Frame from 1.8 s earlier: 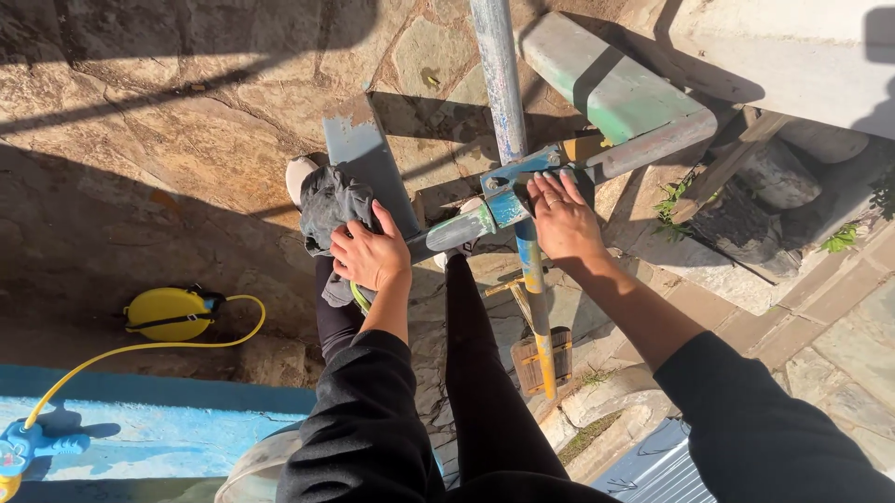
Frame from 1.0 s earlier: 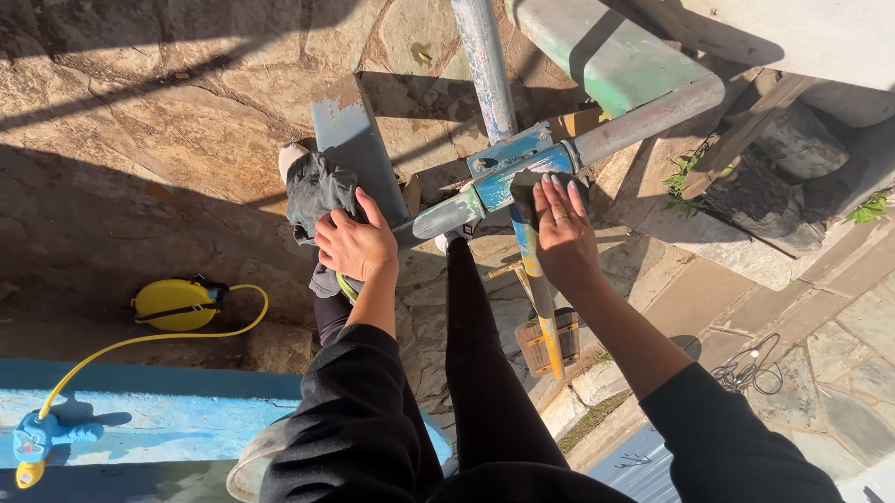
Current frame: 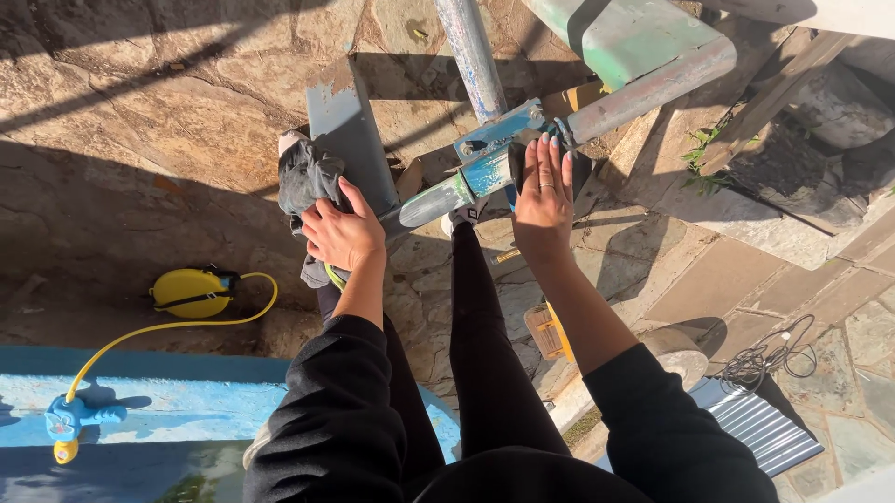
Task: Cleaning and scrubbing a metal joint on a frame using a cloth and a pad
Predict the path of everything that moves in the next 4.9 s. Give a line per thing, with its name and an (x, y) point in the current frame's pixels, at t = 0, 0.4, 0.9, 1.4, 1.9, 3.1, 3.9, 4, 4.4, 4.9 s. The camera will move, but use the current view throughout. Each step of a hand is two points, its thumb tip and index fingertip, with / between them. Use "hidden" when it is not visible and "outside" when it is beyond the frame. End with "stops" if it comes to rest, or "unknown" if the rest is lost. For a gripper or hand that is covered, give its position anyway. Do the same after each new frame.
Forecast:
dark sanding pad: (548, 168) (547, 146) (547, 169) (537, 171) (540, 153) (526, 161) (508, 169) (529, 158) (524, 157) (487, 175)
right hand: (524, 184)/(534, 142) (519, 164)/(530, 121) (522, 194)/(535, 149) (507, 195)/(525, 150) (517, 183)/(526, 135) (512, 170)/(506, 142) (497, 185)/(489, 157) (510, 187)/(492, 158) (504, 191)/(499, 143) (485, 195)/(460, 174)

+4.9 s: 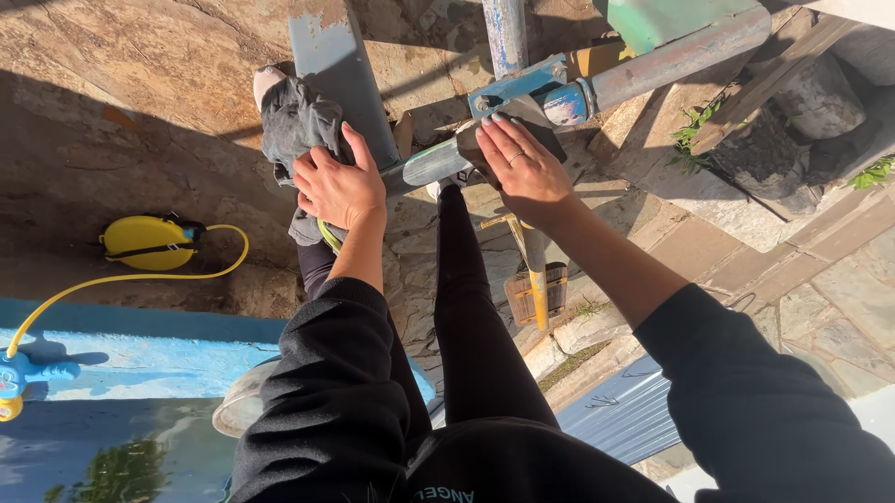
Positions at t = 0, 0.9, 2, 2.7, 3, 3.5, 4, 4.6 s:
dark sanding pad: (506, 137) (552, 118) (514, 140) (493, 151) (499, 140) (484, 143) (509, 134) (521, 139)
right hand: (501, 158)/(477, 133) (525, 143)/(518, 106) (487, 159)/(498, 124) (475, 171)/(477, 141) (479, 161)/(486, 129) (466, 164)/(475, 135) (479, 150)/(491, 116) (495, 162)/(510, 123)

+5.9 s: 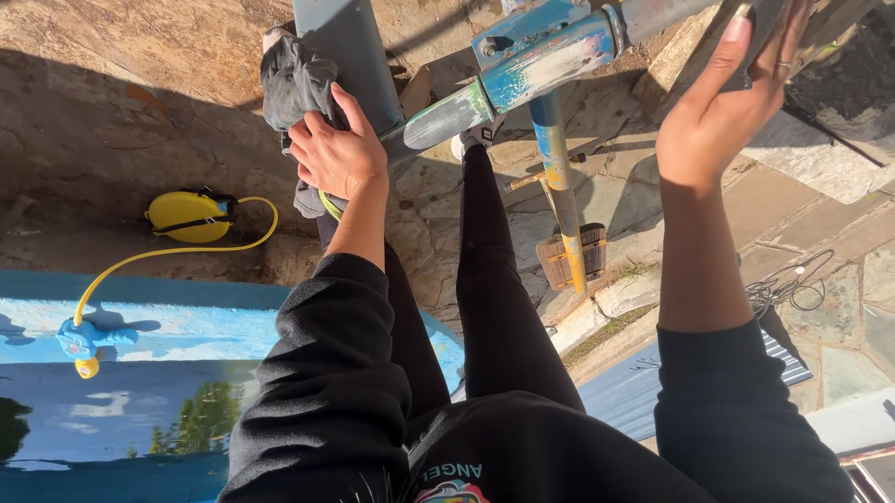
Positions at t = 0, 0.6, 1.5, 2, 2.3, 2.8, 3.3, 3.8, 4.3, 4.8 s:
dark sanding pad: (748, 49) (600, 81) (600, 77) (594, 67) (605, 66) (590, 79) (602, 63) (625, 68) (593, 79) (603, 73)
right hand: (742, 39)/outside (571, 76)/(563, 42) (570, 81)/(569, 34) (555, 71)/(574, 19) (584, 70)/(577, 27) (556, 74)/(549, 46) (563, 60)/(561, 26) (585, 70)/(582, 30) (558, 73)/(544, 57) (574, 68)/(554, 40)

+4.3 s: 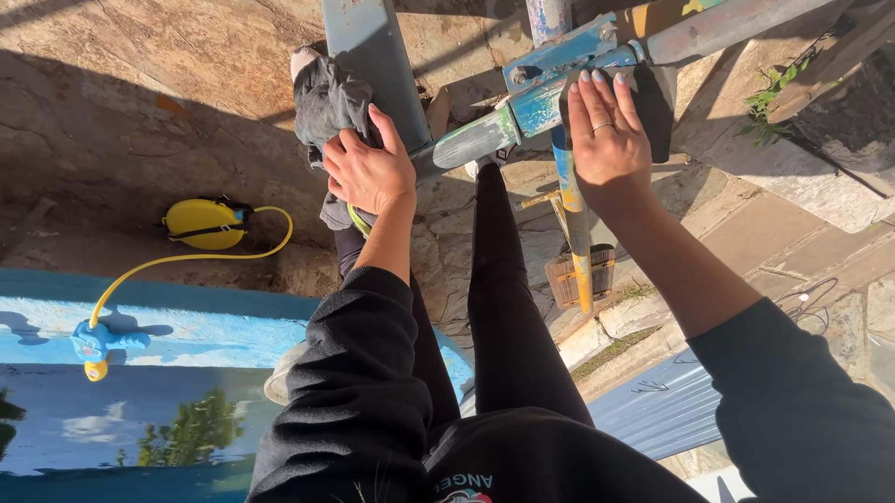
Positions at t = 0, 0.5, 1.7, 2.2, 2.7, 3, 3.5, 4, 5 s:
dark sanding pad: (618, 110) (628, 105) (582, 111) (597, 90) (602, 87) (593, 91) (613, 80) (591, 91) (644, 73)
right hand: (585, 104)/(572, 88) (600, 99)/(583, 73) (539, 113)/(528, 98) (541, 112)/(531, 87) (551, 111)/(543, 81) (546, 112)/(536, 87) (568, 108)/(553, 77) (549, 114)/(533, 95) (607, 91)/(599, 58)

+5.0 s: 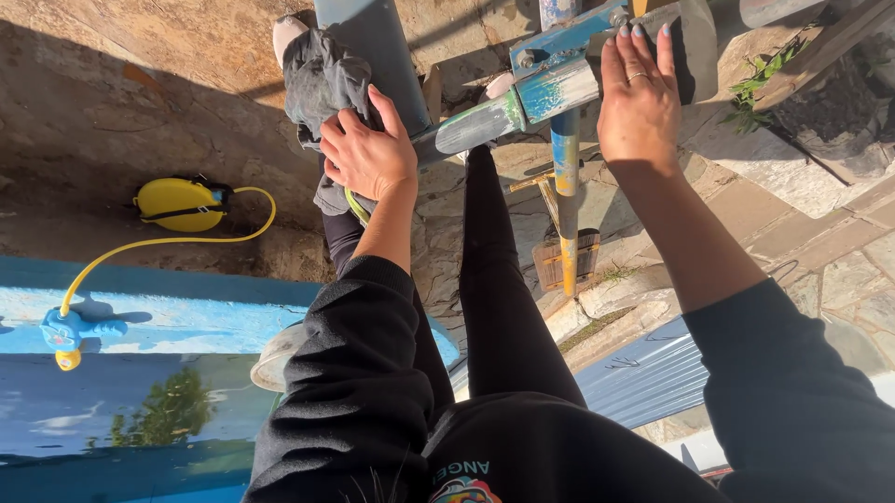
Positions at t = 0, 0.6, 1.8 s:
dark sanding pad: (654, 59) (646, 72) (617, 82)
grey cloth: (324, 88) (327, 87) (342, 82)
right hand: (615, 76)/(609, 41) (624, 94)/(608, 47) (596, 108)/(594, 63)

